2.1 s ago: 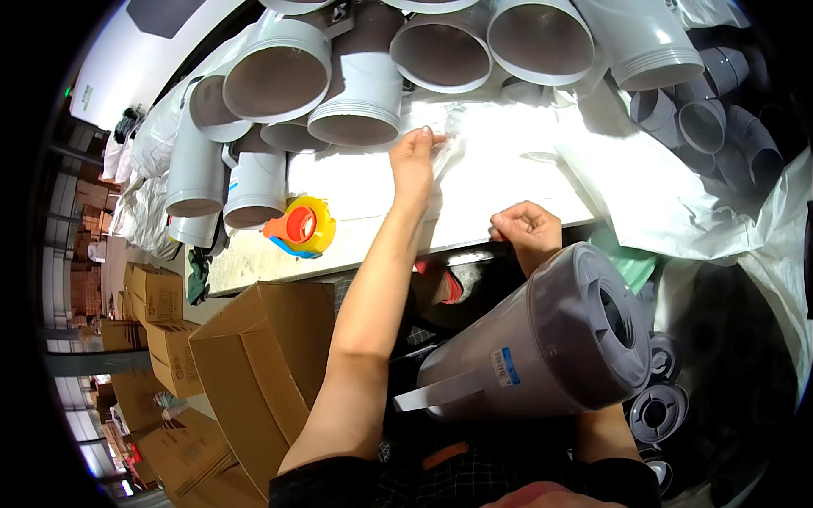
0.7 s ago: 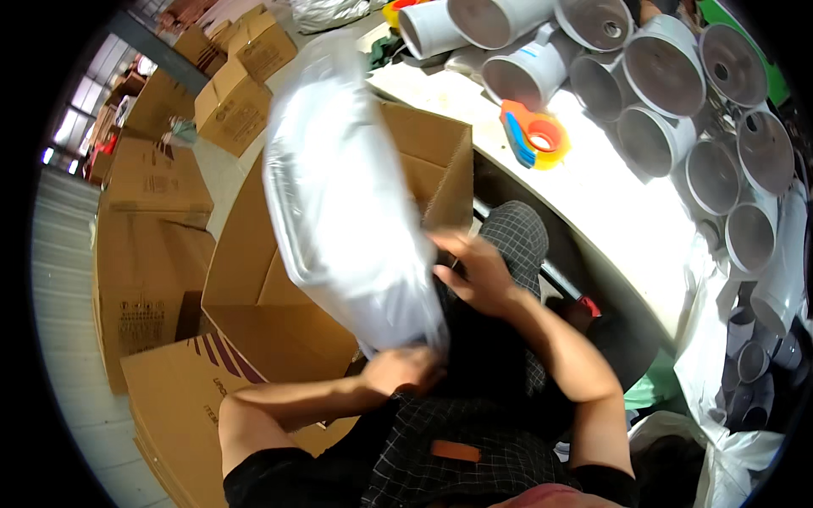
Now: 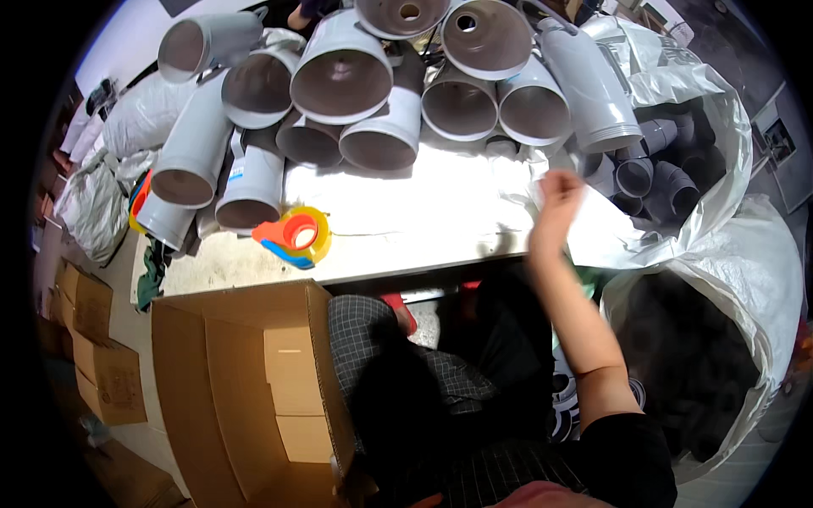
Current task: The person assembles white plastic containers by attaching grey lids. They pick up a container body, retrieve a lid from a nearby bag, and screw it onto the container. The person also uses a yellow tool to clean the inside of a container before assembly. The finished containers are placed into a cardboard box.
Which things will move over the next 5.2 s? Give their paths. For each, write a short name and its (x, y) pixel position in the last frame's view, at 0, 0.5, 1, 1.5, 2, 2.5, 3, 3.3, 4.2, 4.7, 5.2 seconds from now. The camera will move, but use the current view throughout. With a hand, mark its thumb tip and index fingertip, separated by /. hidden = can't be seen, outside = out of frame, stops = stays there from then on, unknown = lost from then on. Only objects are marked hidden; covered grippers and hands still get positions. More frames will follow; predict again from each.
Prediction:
white thermos body: (587, 86) (624, 115) (482, 335) (410, 276) (402, 252) (449, 279) (442, 343) (501, 329) (514, 342) (487, 336) (502, 335)
grey screw-on ring lid: hidden hidden hidden hidden hidden hidden hidden hidden (518, 258) (492, 262) (510, 260)
grey cup cap: hidden hidden (643, 176) (643, 176) (613, 217) (569, 257) hidden hidden hidden hidden hidden
left hand: (332, 485)/(322, 476) (339, 320)/(328, 290) (423, 312)/(415, 299) (309, 297)/(315, 285) (293, 296)/(302, 281) (305, 300)/(316, 289) (333, 236)/(349, 252) (453, 210)/(441, 237) (503, 307)/(461, 191) (479, 312)/(444, 229) (494, 276)/(485, 238)
right hand: (539, 174)/(556, 175) (672, 216)/(678, 200) (616, 192)/(628, 169) (606, 192)/(620, 176) (618, 231)/(628, 221) (612, 249)/(588, 208) (615, 349)/(640, 334) (704, 323)/(727, 318) (575, 304)/(547, 226) (534, 315)/(546, 234) (507, 301)/(530, 265)

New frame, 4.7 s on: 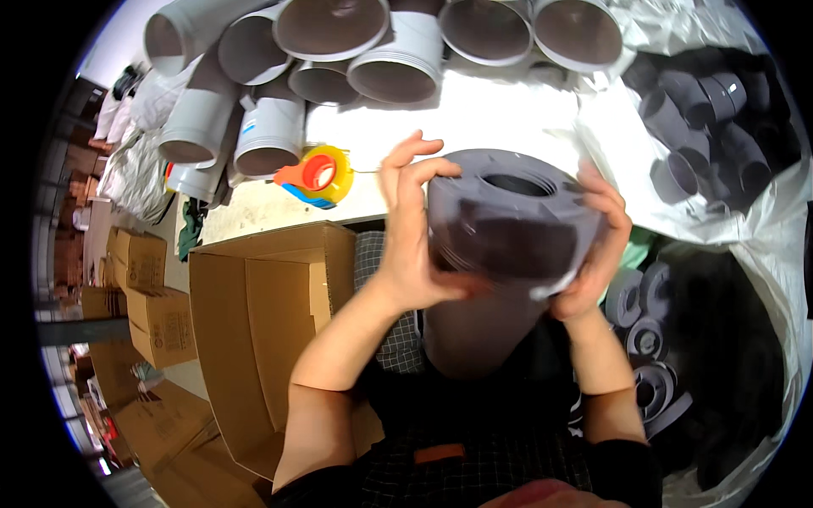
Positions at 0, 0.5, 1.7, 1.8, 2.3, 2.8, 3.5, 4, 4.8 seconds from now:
white thermos body: (483, 315) (507, 312) (558, 301) (558, 301) (463, 295) (282, 398) hidden hidden hidden
white thermos body: (575, 30) (575, 30) (575, 30) (575, 30) (575, 30) (571, 35) (562, 44) (414, 146) (426, 220)
grey screw-on ring lid: (512, 213) (538, 212) (644, 255) (644, 255) (498, 196) (294, 358) hidden hidden hidden
clear plastic bag: hidden hidden (548, 187) (568, 188) (499, 235) (285, 390) hidden hidden hidden
left hand: (494, 272)/(450, 168) (510, 233)/(507, 181) (533, 217)/(525, 215) (517, 234)/(505, 229) (414, 404)/(412, 397) (297, 456)/(297, 446) (284, 317)/(278, 298) (307, 255)/(294, 226) (301, 247)/(315, 229)
right hand: (555, 292)/(590, 184) (535, 261)/(566, 221) (605, 188)/(599, 180) (628, 192)/(619, 183) (501, 353)/(516, 314) (395, 378)/(386, 372) (621, 72)/(621, 52) (564, 217)/(611, 188) (609, 196)/(589, 163)

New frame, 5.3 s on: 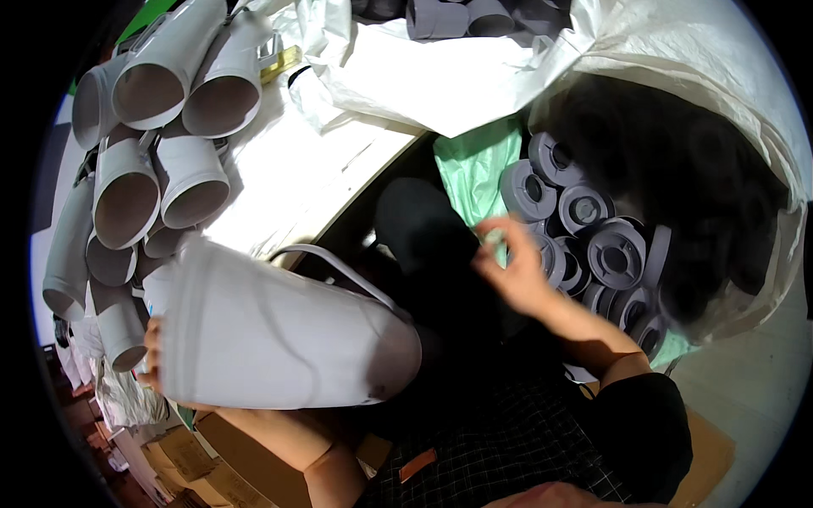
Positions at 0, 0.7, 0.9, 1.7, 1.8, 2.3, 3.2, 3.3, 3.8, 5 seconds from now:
white thermos body: (286, 337) (337, 313) (336, 325) (359, 321) (363, 318) (430, 298) (418, 298) (418, 298) (418, 298) hidden
white thermos body: (165, 66) (165, 66) (165, 66) (165, 66) (165, 66) (165, 66) (165, 66) (165, 66) hidden (184, 41)
grey screw-on ring lid: hidden (269, 229) (263, 244) (281, 242) (278, 240) (433, 213) (427, 204) (427, 204) (427, 204) hidden
clear plastic bag: hidden hidden hidden hidden hidden hidden (342, 164) (337, 183) (406, 194) hidden
left hand: (158, 357)/(182, 335) (240, 299)/(238, 203) (238, 294)/(232, 227) (328, 266)/(268, 250) (326, 261)/(270, 245) (306, 243)/(325, 252) (309, 167)/(329, 179) (295, 189)/(312, 194) (331, 291)/(334, 285) (357, 401)/(357, 400)
right hand: (492, 243)/(492, 222) (327, 229)/(317, 133) (317, 219)/(321, 143) (335, 273)/(323, 202) (327, 268)/(312, 208) (484, 133)/(468, 156) (339, 203)/(333, 181) (347, 202)/(344, 185) (515, 179)/(514, 157) (216, 17)/outside

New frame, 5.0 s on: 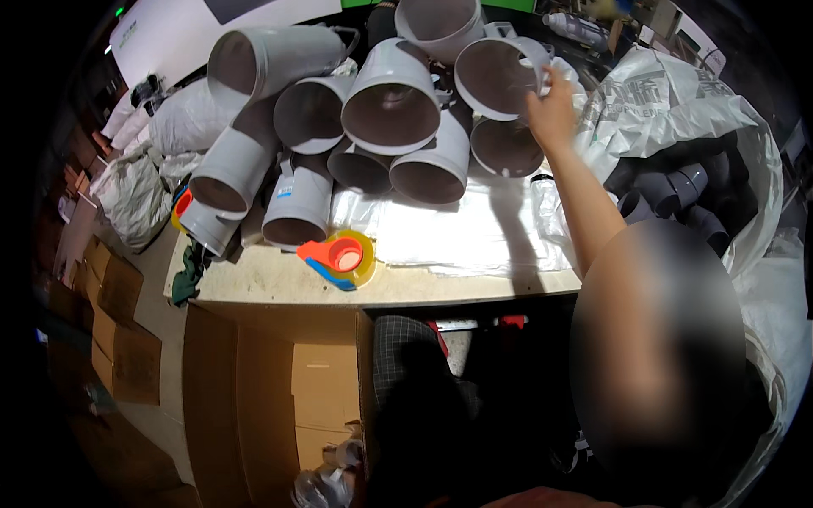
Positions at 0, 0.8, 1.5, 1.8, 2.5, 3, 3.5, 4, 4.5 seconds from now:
white thermos body: (499, 76) (392, 260) (459, 290) (435, 300) (457, 328) (390, 364) (526, 353) (533, 366) (515, 383)
grey screw-on ring lid: hidden hidden hidden hidden hidden hidden (649, 330) (541, 280) (520, 293)
grey cup cap: hidden hidden (631, 217) (618, 246) (565, 305) (532, 427) hidden hidden hidden
left hand: (344, 455)/(340, 453) (294, 325)/(301, 304) (363, 311)/(369, 297) (338, 337)/(345, 321) (348, 343)/(361, 331) (252, 337)/(296, 316) (521, 275)/(508, 230) (505, 292)/(473, 231) (515, 337)/(501, 287)
right hand: (535, 90)/(550, 71) (545, 300)/(541, 283) (609, 246)/(607, 238) (636, 251)/(638, 237) (608, 287)/(583, 267) (539, 410)/(549, 383) (642, 341)/(653, 336) (619, 282)/(572, 239) (532, 339)/(558, 282)

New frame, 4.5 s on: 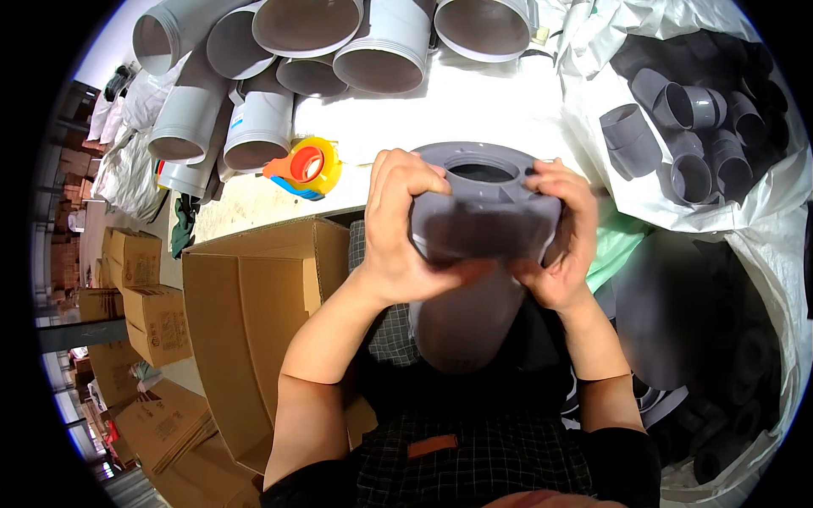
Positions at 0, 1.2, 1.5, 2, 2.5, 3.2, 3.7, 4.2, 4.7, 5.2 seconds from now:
white thermos body: (467, 315) (522, 286) (522, 286) (522, 286) (522, 286) (522, 286) (481, 282) (261, 354) (328, 403) hidden
grey screw-on ring lid: (483, 197) (618, 233) (618, 233) (618, 233) (618, 233) (618, 233) (528, 212) (207, 357) hidden hidden
grey cup cap: hidden hidden hidden hidden hidden hidden hidden (300, 360) (322, 413) hidden
clear plastic bag: hidden (450, 109) (503, 165) (556, 174) (532, 160) (594, 183) (515, 207) (255, 353) (328, 403) hidden
clear plastic bag: hidden hidden hidden hidden hidden hidden hidden (471, 251) (695, 258) hidden
left hand: (479, 253)/(445, 191) (442, 99)/(445, 107) (478, 134)/(489, 145) (454, 117)/(453, 111) (472, 106)/(471, 99) (511, 166)/(506, 151) (406, 370)/(402, 364) (356, 375)/(348, 364) (347, 335)/(357, 338) (272, 129)/(272, 117)
right hand: (499, 257)/(537, 184) (529, 167)/(528, 162) (533, 163)/(537, 163) (671, 210)/(662, 201) (586, 163)/(588, 158) (661, 172)/(658, 163) (525, 320)/(520, 299) (459, 299)/(459, 291) (643, 228)/(659, 203) (647, 180)/(661, 118)

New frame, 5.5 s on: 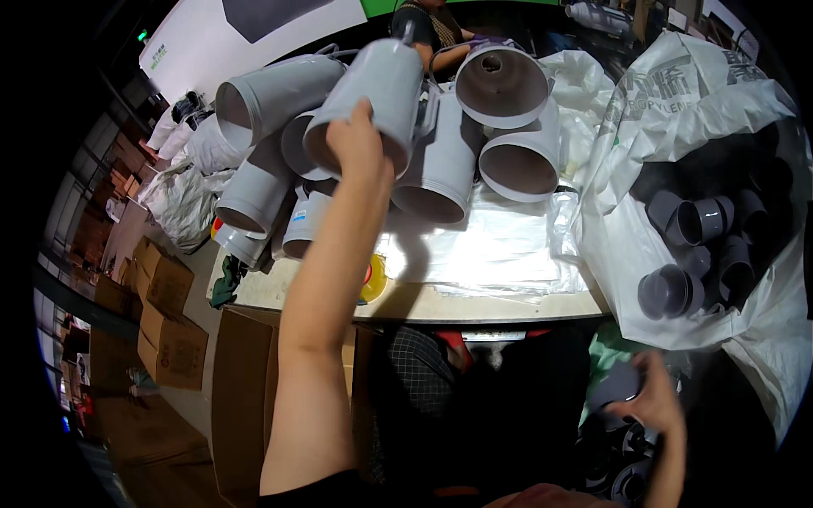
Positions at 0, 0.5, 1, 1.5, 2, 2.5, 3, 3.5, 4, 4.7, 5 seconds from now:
white thermos body: (368, 108) (352, 292) (417, 380) (519, 416) (524, 436) (514, 423) (504, 422) (534, 448) (503, 440) (526, 447) (526, 447)
grey screw-on ring lid: hidden hidden hidden (583, 449) (554, 345) (542, 336) (537, 331) (587, 403) (572, 388) (623, 436) (623, 436)
grey cup cap: (617, 389) (715, 328) (539, 376) hidden hidden hidden hidden hidden hidden hidden hidden
clear plastic bag: hidden hidden (655, 400) (655, 400) (655, 400) (655, 400) (655, 400) (655, 400) (651, 423) (602, 339) (577, 335)
left hand: (347, 104)/(349, 106) (233, 339)/(244, 325) (242, 364)/(253, 349) (409, 338)/(413, 337) (533, 398)/(522, 276) (528, 379)/(505, 286) (533, 361)/(522, 324) (491, 394)/(493, 383) (464, 409)/(473, 396) (554, 321)/(551, 314) (548, 307)/(553, 312)
right hand: (617, 399)/(640, 353) (623, 363)/(690, 298) (564, 391)/(561, 346) (596, 452)/(618, 434) (616, 399)/(615, 312) (617, 387)/(599, 319) (525, 384)/(573, 347) (656, 388)/(642, 395) (693, 461)/(692, 466) (565, 302)/(577, 313) (561, 312)/(568, 311)

